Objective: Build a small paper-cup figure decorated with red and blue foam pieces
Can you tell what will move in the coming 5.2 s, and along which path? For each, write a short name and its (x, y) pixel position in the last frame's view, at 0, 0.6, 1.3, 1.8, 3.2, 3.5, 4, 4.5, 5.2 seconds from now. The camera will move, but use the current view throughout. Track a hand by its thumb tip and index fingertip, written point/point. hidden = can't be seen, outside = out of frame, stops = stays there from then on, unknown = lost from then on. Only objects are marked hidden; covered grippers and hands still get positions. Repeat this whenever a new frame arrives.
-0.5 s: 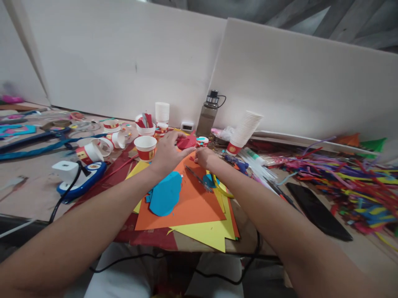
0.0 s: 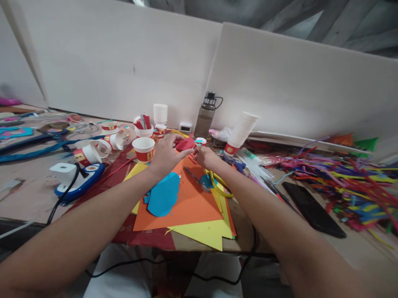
cut paper-cup base with red foam: (185, 145) (191, 154) (197, 164) (196, 163) (204, 159) stops
small red foam strip: hidden (218, 151) (202, 162) (200, 162) hidden hidden hidden hidden hidden
left hand: (192, 149)/(185, 140) (196, 162)/(190, 153) (200, 170)/(196, 162) (200, 170)/(196, 161) (199, 151)/(203, 158) (194, 146)/(197, 152) (195, 148)/(196, 155) (194, 147)/(197, 154) (196, 149)/(194, 157)

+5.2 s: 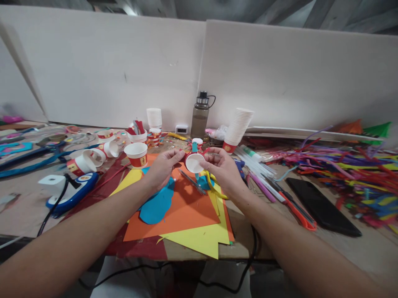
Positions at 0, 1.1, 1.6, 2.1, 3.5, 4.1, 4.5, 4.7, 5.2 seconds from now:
cut paper-cup base with red foam: (195, 161) (196, 161) (195, 161) (195, 161) (183, 155) (190, 159) (187, 157) (184, 153) (182, 152)
blue hot glue gun: (239, 166) (239, 166) (239, 166) (239, 166) hidden (231, 161) (241, 146) (234, 145) (225, 151)
left hand: (186, 151)/(185, 159) (192, 159)/(189, 149) (190, 162)/(192, 153) (194, 166)/(190, 146) (184, 155)/(181, 146) (182, 165)/(189, 164) (180, 162)/(187, 160) (178, 158)/(183, 157) (177, 158)/(182, 155)
right hand: (199, 161)/(207, 151) (200, 161)/(208, 150) (204, 166)/(208, 150) (202, 165)/(207, 149) (209, 155)/(215, 143) (232, 169)/(236, 168) (236, 157)/(236, 155) (226, 160)/(226, 153) (222, 164)/(219, 153)

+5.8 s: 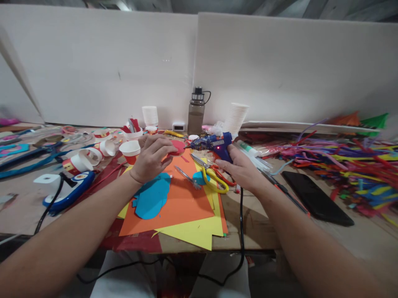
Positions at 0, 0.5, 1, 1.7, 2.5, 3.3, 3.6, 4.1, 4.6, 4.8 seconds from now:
cut paper-cup base with red foam: (176, 147) (177, 149) (171, 145) (173, 144) (171, 142) (185, 155) (188, 156) (187, 156) (187, 158) (186, 160)
blue hot glue gun: (218, 146) (218, 148) (233, 143) (235, 151) (238, 160) stops
small red foam strip: (185, 159) (185, 159) (185, 159) (185, 159) (185, 159) (209, 144) (194, 152) (193, 154) (191, 155) hidden
left hand: (171, 153)/(178, 151) (172, 156)/(179, 156) (168, 149)/(172, 146) (168, 147)/(172, 144) (167, 146)/(171, 142) (177, 159)/(183, 156) (179, 161)/(185, 159) (178, 161)/(185, 159) (179, 160)/(185, 158) (181, 161)/(185, 158)
right hand: (216, 159)/(214, 147) (216, 161)/(212, 144) (229, 155)/(228, 152) (211, 155)/(211, 155) (180, 155)/(182, 151) (208, 146)/(211, 145) (199, 155)/(199, 154) (199, 157)/(197, 158) stops

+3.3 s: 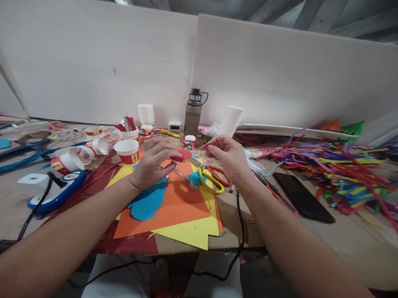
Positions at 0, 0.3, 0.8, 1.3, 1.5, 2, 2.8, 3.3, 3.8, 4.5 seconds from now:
cut paper-cup base with red foam: (183, 156) (185, 157) (185, 157) (184, 159) (184, 161) (185, 164) (185, 161) (185, 160) (184, 160) (185, 169)
small red foam strip: (206, 145) (192, 153) (190, 155) (189, 156) hidden hidden hidden hidden hidden hidden
left hand: (174, 159)/(181, 157) (177, 162)/(183, 160) (176, 162)/(183, 160) (177, 161)/(182, 159) (179, 162)/(183, 158) (182, 164)/(181, 158) (179, 162)/(184, 160) (178, 162)/(184, 160) (181, 163)/(182, 159) (184, 168)/(182, 164)
right hand: (206, 147)/(208, 146) (197, 156)/(197, 155) (197, 158)/(195, 159) (196, 161)/(194, 156) (196, 159)/(192, 158) (195, 160)/(192, 158) (197, 157)/(194, 156) (197, 158)/(194, 157) (194, 160)/(194, 151) (194, 161)/(192, 166)

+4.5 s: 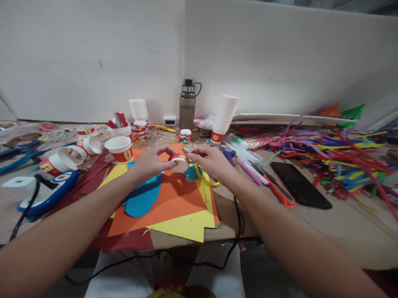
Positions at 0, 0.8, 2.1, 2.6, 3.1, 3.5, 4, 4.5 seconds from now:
cut paper-cup base with red foam: (179, 163) (178, 155) (178, 158) (180, 161) (180, 162) (178, 158) (177, 156) (164, 142)
left hand: (178, 162)/(176, 158) (172, 160)/(179, 157) (176, 157)/(173, 152) (178, 161)/(176, 157) (177, 163)/(176, 158) (177, 157)/(174, 153) (176, 153)/(174, 145) (165, 141)/(163, 136)
right hand: (188, 155)/(187, 159) (189, 156)/(185, 156) (189, 151)/(187, 150) (189, 153)/(187, 158) (189, 154)/(188, 159) (192, 148)/(191, 144) (189, 147)/(186, 151) (191, 148)/(191, 144)

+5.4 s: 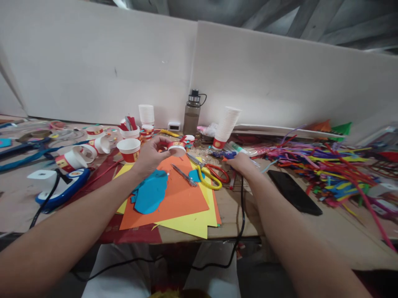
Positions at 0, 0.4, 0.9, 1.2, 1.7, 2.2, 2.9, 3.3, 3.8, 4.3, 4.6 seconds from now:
cut paper-cup base with red foam: (177, 149) (176, 152) (179, 148) (179, 147) (179, 148) (179, 150) (170, 143) (170, 142) (170, 139) (171, 142) (180, 148)
blue hot glue gun: (225, 155) (229, 138) (224, 143) (223, 143) (222, 143) (221, 145) (224, 152) (221, 156) stops
small red foam strip: hidden hidden (182, 159) (182, 159) (182, 159) (182, 159) (182, 159) (182, 159) (185, 154) (188, 150) (189, 147)
left hand: (178, 150)/(171, 144) (175, 153)/(172, 147) (173, 151)/(170, 149) (172, 152)/(171, 149) (172, 150)/(172, 148) (171, 151)/(173, 151) (169, 145)/(165, 141) (170, 144)/(165, 138) (169, 140)/(164, 135) (171, 143)/(165, 137) (173, 149)/(171, 147)
right hand: (226, 163)/(228, 162) (226, 149)/(226, 145) (217, 155)/(216, 149) (217, 156)/(214, 148) (216, 156)/(212, 147) (216, 158)/(212, 150) (223, 159)/(224, 161) (188, 156)/(188, 156) (176, 153)/(179, 150) unknown

